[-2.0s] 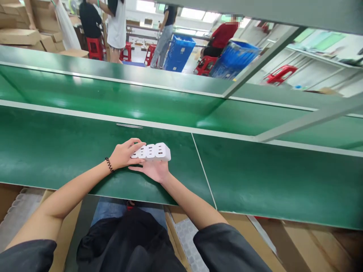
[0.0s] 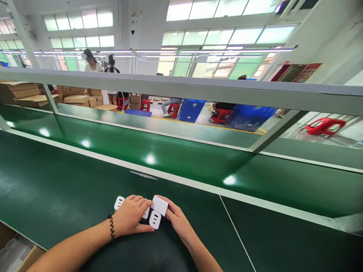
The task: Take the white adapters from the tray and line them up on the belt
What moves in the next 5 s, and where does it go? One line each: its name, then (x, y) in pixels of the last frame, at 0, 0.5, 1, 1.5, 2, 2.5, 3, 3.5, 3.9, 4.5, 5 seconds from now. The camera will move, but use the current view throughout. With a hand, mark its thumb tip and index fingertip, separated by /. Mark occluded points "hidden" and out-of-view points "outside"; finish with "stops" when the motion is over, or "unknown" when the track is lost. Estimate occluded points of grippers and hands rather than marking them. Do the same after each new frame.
white USB adapter: hidden hidden hidden hidden hidden hidden (128, 205) (128, 205) (119, 201) (112, 199) (119, 204)
white USB adapter: hidden hidden (137, 210) (136, 207) (136, 207) (136, 208) (136, 207) (136, 209) (125, 205) (118, 206) (124, 216)
white USB adapter: (146, 212) (146, 212) (145, 211) (144, 210) (144, 210) (144, 211) (144, 212) (144, 212) (133, 210) (123, 215) hidden
white USB adapter: (160, 205) (170, 200) (166, 207) (162, 218) (163, 218) (163, 225) (163, 227) (160, 217) (159, 216) stops
left hand: (154, 233)/(153, 205) (151, 225)/(156, 209) (148, 225)/(149, 200) (140, 222)/(145, 199) (140, 223)/(144, 201) (139, 221)/(143, 201) (134, 220)/(139, 200) (119, 219)/(134, 197) (114, 211)/(126, 198) (109, 217)/(120, 185) (119, 215)/(126, 189)
right hand: (160, 205)/(157, 202) (172, 210)/(167, 186) (164, 217)/(161, 198) (165, 229)/(159, 211) (167, 228)/(158, 203) (160, 231)/(177, 230) (163, 236)/(164, 222) (151, 218)/(146, 202) (136, 210)/(123, 200) (125, 226)/(112, 194) (123, 220)/(113, 193)

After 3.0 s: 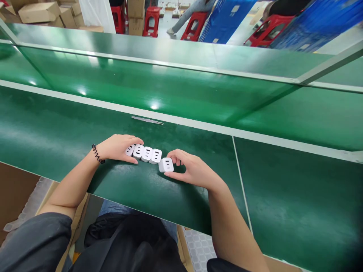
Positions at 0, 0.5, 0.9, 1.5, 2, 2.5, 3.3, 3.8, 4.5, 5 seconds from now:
white USB adapter: hidden (121, 148) hidden hidden hidden (112, 148) (124, 151) (122, 151) stops
white USB adapter: (130, 150) (129, 150) (120, 147) (112, 147) (121, 150) (121, 149) (132, 151) stops
white USB adapter: (138, 151) (139, 153) (127, 150) (120, 152) (126, 159) (135, 159) (140, 153) stops
white USB adapter: (147, 154) (147, 154) (135, 153) (126, 159) hidden hidden (149, 153) (150, 154) (150, 153) (148, 151)
white USB adapter: (166, 165) (164, 159) (164, 158) (162, 158) (161, 157) (161, 157) (164, 159) stops
left hand: (137, 162)/(141, 145) (122, 162)/(136, 143) (116, 156)/(128, 144) (112, 161)/(119, 132) (121, 158)/(126, 136) (119, 159)/(124, 136) (131, 162)/(135, 143) (132, 161)/(135, 142) (130, 161)/(135, 138) (130, 161)/(134, 138)
right hand: (166, 171)/(168, 161) (155, 160)/(149, 147) (138, 154)/(124, 146) (128, 167)/(110, 142) (125, 163)/(111, 141) (132, 161)/(120, 143) (152, 164)/(149, 144) (154, 167)/(151, 146) (156, 165)/(154, 143) (154, 163)/(152, 144)

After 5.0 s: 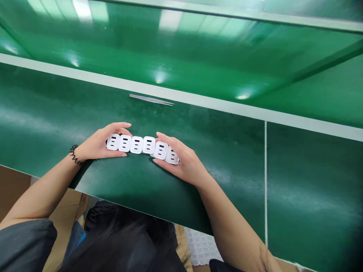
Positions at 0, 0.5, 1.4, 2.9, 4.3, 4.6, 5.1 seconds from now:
white USB adapter: (161, 150) (161, 150) (159, 150) (148, 148) (163, 138) (166, 134) (166, 134)
white USB adapter: (172, 156) (173, 155) (179, 147) stops
right hand: (156, 159)/(155, 134) (161, 164)/(160, 136) (158, 159)/(160, 151) (148, 153)/(142, 140) (145, 154)/(148, 134) (140, 160)/(137, 149) (140, 161)/(135, 152)

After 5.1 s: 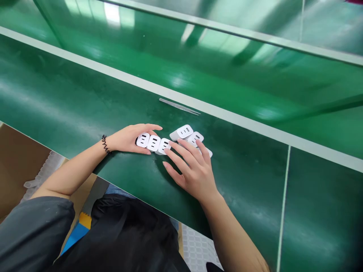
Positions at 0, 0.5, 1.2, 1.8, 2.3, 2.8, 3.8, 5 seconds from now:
white USB adapter: (143, 140) (143, 140) (157, 123) stops
white USB adapter: (154, 143) (163, 125) (171, 119) stops
white USB adapter: (164, 146) (163, 147) (165, 147) (169, 147) (174, 159) stops
white USB adapter: (208, 153) (208, 153) (200, 154) (191, 163) (185, 163) (186, 163) (185, 163) (205, 169)
left hand: (151, 154)/(161, 130) (146, 156)/(158, 119) (150, 141)/(145, 123) (170, 159)/(182, 139) (172, 171)/(189, 146) (171, 169)/(186, 148) stops
right hand: (165, 161)/(165, 151) (151, 145)/(156, 128) (208, 152)/(216, 137) (190, 168)/(193, 156) (182, 170)/(184, 153) (180, 170)/(184, 156) (180, 170)/(184, 156) (196, 170)/(211, 164)

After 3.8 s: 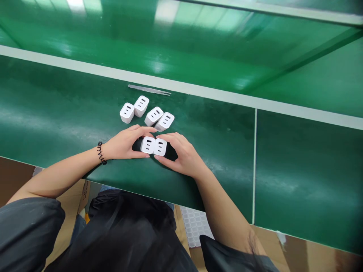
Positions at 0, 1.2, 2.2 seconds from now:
white USB adapter: (160, 147) (175, 148) (163, 156)
left hand: (149, 155)/(156, 132) (148, 155)/(157, 131) (133, 126)/(131, 94)
right hand: (156, 155)/(156, 140) (169, 151)/(176, 142) (171, 133)/(178, 116)

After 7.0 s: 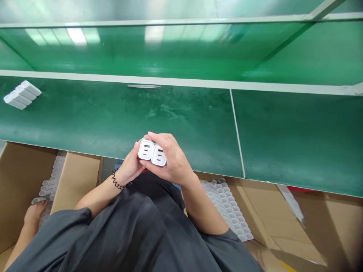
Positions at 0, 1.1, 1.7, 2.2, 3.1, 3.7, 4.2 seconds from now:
white USB adapter: (146, 150) (144, 146) (143, 146) (143, 144) (141, 144) (82, 154) (59, 164)
white USB adapter: (159, 155) (156, 150) (155, 151) (154, 151) (153, 146) (90, 158) (68, 169)
left hand: (139, 137)/(153, 141) (133, 139)/(150, 145) (133, 138)/(149, 143) (133, 140)/(145, 138) (133, 154)/(129, 144) (79, 160)/(81, 161) (62, 169)/(63, 168)
right hand: (143, 158)/(147, 134) (139, 153)/(140, 137) (139, 154)/(141, 136) (141, 151)/(142, 135) (140, 149)/(142, 133) (95, 149)/(89, 148) (71, 170)/(70, 162)

